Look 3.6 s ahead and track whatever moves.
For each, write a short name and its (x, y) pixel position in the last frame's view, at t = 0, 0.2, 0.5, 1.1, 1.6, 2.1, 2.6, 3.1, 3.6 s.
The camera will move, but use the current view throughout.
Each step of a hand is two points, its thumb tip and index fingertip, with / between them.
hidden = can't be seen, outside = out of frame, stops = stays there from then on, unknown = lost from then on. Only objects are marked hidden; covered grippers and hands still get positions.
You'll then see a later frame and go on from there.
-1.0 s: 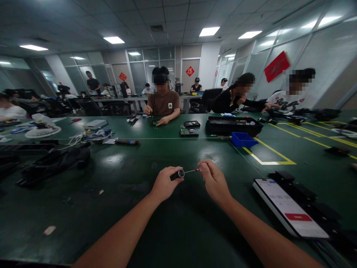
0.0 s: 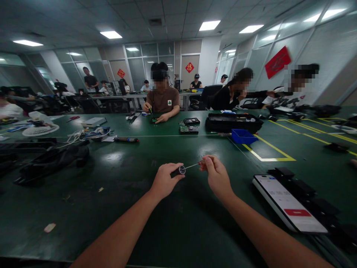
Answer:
right hand: (206, 157)/(202, 159) (205, 158)/(202, 160) (200, 161)/(200, 165) (202, 161)/(196, 160) (206, 156)/(202, 162) (205, 157)/(201, 161) (201, 161)/(198, 164) stops

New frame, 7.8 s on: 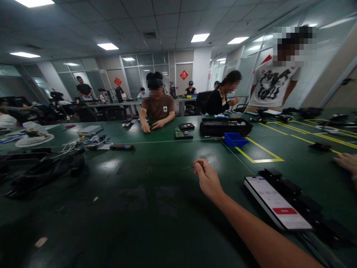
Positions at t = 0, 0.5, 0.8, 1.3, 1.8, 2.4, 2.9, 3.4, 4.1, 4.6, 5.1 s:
black cylindrical part with silver rim: hidden hidden hidden (117, 164) (175, 172) (175, 177) stops
right hand: (197, 163)/(193, 164) (196, 163)/(193, 164) (196, 164)/(192, 164) (192, 165)/(190, 168) (201, 162)/(198, 167) (196, 166)/(193, 166) (191, 168)/(193, 173) (194, 166)/(190, 163) (198, 160)/(195, 166) (196, 162)/(193, 165) (194, 166)/(190, 170)

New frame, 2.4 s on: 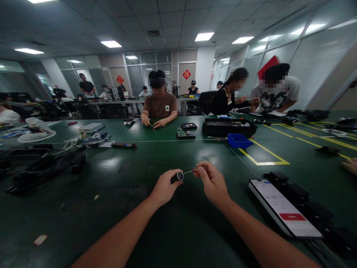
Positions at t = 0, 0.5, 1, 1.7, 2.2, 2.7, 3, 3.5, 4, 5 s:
right hand: (199, 167)/(196, 167) (195, 169)/(196, 174) (197, 167)/(193, 164) (201, 161)/(198, 167) (200, 162)/(196, 166) (197, 166)/(192, 171) (198, 167)/(192, 168) (199, 162)/(196, 166) (201, 162)/(197, 166) (197, 165)/(193, 167)

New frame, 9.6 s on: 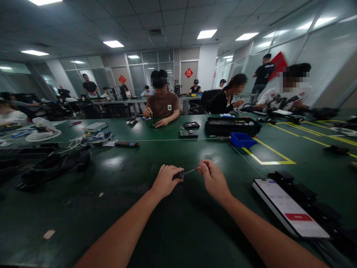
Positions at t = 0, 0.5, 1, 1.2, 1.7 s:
left hand: (181, 179)/(185, 170) (181, 179)/(183, 171) (182, 180)/(184, 171) (181, 176)/(182, 168) (189, 177)/(189, 173)

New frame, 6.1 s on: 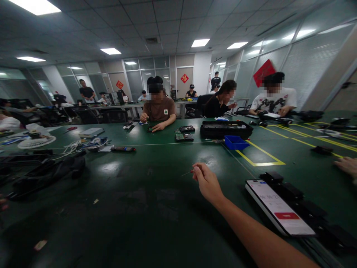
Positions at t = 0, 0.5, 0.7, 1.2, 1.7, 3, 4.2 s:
black cylindrical part with silver rim: hidden hidden hidden (108, 174) (171, 175) (172, 178) (173, 178)
right hand: (195, 167)/(192, 168) (195, 167)/(192, 168) (195, 167)/(192, 168) (193, 169)/(191, 168) (193, 169)/(194, 175) (192, 174)/(188, 174) (198, 164)/(196, 168)

